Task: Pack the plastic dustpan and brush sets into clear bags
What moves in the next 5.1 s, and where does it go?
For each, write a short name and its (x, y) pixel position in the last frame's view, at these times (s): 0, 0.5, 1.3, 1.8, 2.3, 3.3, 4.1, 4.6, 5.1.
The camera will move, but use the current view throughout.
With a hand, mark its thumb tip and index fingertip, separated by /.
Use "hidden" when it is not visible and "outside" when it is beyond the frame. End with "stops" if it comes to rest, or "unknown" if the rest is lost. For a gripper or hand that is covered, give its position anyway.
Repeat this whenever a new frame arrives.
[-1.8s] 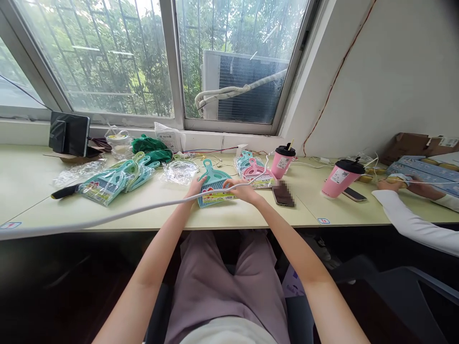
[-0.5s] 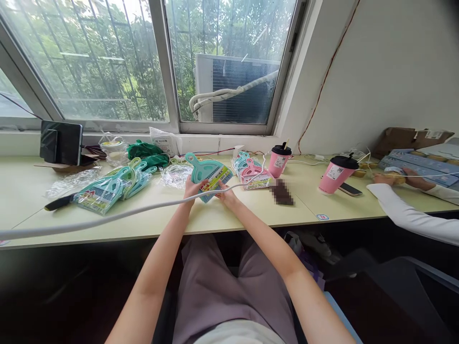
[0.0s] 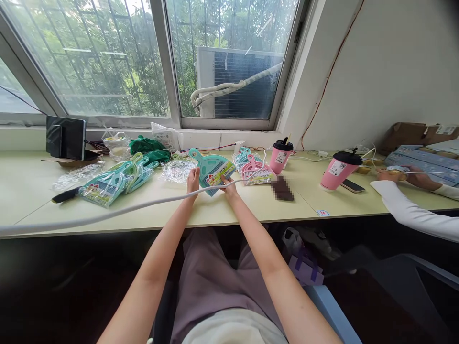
teal dustpan and brush set: (214, 172) (232, 166) (238, 194) (232, 193) (227, 189) (227, 179) (232, 168) (220, 174) (229, 177)
clear plastic bag: (179, 170) (208, 178) (205, 177) (201, 174) (206, 176) (213, 157) (222, 164) (203, 171) (208, 176)
left hand: (200, 168)/(198, 168) (207, 187)/(208, 192) (205, 187)/(209, 189) (201, 185)/(207, 179) (202, 186)/(204, 189) (208, 174)/(204, 168) (216, 178)/(223, 177) (219, 199)/(223, 197) (196, 166)/(206, 166)
right hand: (219, 175)/(220, 175) (235, 172)/(235, 170) (245, 193)/(245, 192) (238, 192)/(239, 191) (232, 189)/(235, 188) (231, 185)/(233, 183) (235, 178)/(237, 176) (229, 177)/(230, 176) (236, 178)/(238, 177)

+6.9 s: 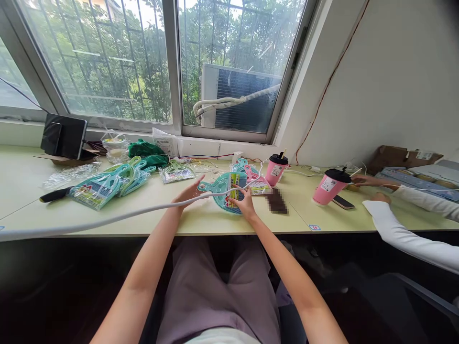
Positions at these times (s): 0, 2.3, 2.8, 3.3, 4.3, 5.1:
teal dustpan and brush set: (228, 191) (219, 200) (218, 198) (211, 199) (221, 195) (222, 198)
clear plastic bag: (212, 188) (209, 200) (210, 198) (205, 199) (214, 193) (217, 195)
left hand: (202, 182)/(205, 173) (222, 206)/(217, 205) unknown
right hand: (228, 197)/(233, 186) (216, 204)/(220, 191) (216, 203)/(219, 189) (224, 196)/(224, 187) (229, 197)/(236, 188) (233, 201)/(235, 195)

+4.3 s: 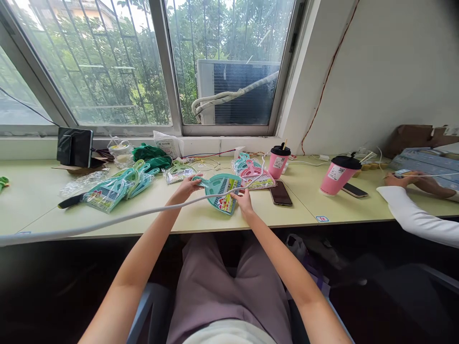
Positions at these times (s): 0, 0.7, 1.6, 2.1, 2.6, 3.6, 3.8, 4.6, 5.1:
teal dustpan and brush set: (222, 192) (222, 194) (233, 178) (239, 175) (240, 176) (249, 173) (247, 174) (238, 177) (238, 179)
clear plastic bag: (215, 190) (217, 192) (232, 173) (237, 171) (239, 172) (248, 170) (246, 171) (238, 177) (238, 180)
left hand: (203, 179)/(203, 175) (197, 165)/(212, 172) (235, 197)/(232, 181) (234, 180)/(234, 184) (232, 184)/(229, 178) (240, 201)/(242, 192) (237, 201)/(237, 197) (237, 188)/(233, 181) (237, 192)/(234, 186)
right hand: (230, 193)/(238, 184) (233, 197)/(236, 191) (237, 190)/(241, 191) (239, 191)/(242, 188) (241, 193)/(245, 190) (249, 187)/(253, 187) unknown

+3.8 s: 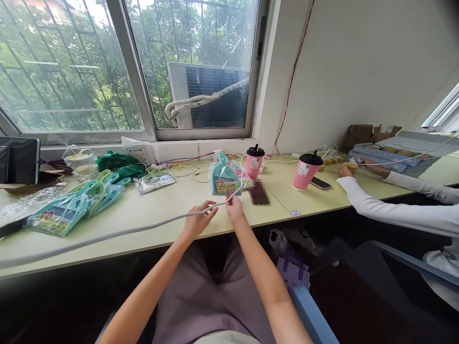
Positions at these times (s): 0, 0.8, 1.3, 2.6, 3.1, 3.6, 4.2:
teal dustpan and brush set: (225, 177) (216, 182) (216, 184) (203, 183) (204, 190) (204, 200) (205, 191)
clear plastic bag: (224, 175) (216, 182) (216, 185) (203, 187) (204, 193) (204, 201) (205, 192)
left hand: (216, 206)/(216, 202) (215, 193)/(211, 186) (215, 197)/(212, 191) (193, 193)/(192, 191) (195, 195)/(195, 192) (192, 219)/(187, 189) (196, 198)/(189, 195)

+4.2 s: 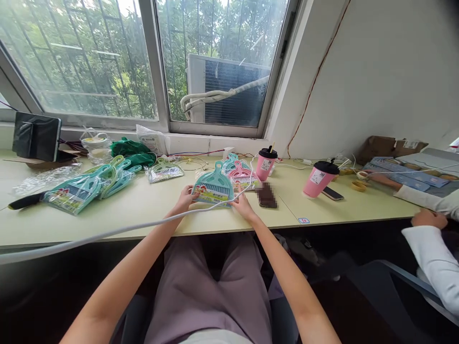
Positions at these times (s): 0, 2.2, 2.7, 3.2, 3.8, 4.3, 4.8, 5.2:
teal dustpan and brush set: (214, 186) (213, 185) (211, 183) (210, 181) (237, 173) (235, 174) (232, 165) (233, 168)
clear plastic bag: (214, 187) (213, 187) (211, 184) (210, 182) (237, 173) (235, 174) (232, 165) (233, 168)
left hand: (204, 193)/(197, 188) (203, 187)/(203, 182) (198, 186)/(198, 175) (198, 188)/(198, 187) (194, 185)/(193, 183) (198, 190)/(199, 191) (197, 192)/(199, 194) (199, 192)/(201, 195)
right hand: (228, 201)/(229, 189) (221, 181)/(225, 171) (225, 173)/(219, 169) (221, 195)/(222, 187) (251, 176)/(256, 170) (241, 186)/(228, 181) (239, 176)/(230, 168) (239, 183)/(231, 174)

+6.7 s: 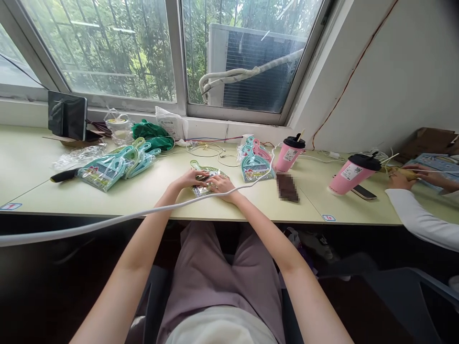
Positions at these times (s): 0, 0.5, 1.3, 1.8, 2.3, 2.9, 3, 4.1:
left hand: (208, 184)/(210, 178) (205, 179)/(206, 174) (205, 177)/(207, 174) (204, 177)/(206, 175) (203, 179)/(206, 175) (196, 174)/(199, 173) (195, 173)/(197, 172) (195, 176)/(193, 169)
right hand: (209, 187)/(207, 184) (205, 187)/(205, 186) (200, 189)/(201, 189) (194, 190)/(195, 190) (197, 186)/(195, 188) (196, 198)/(195, 203) (196, 201)/(194, 206) (202, 189)/(204, 191)

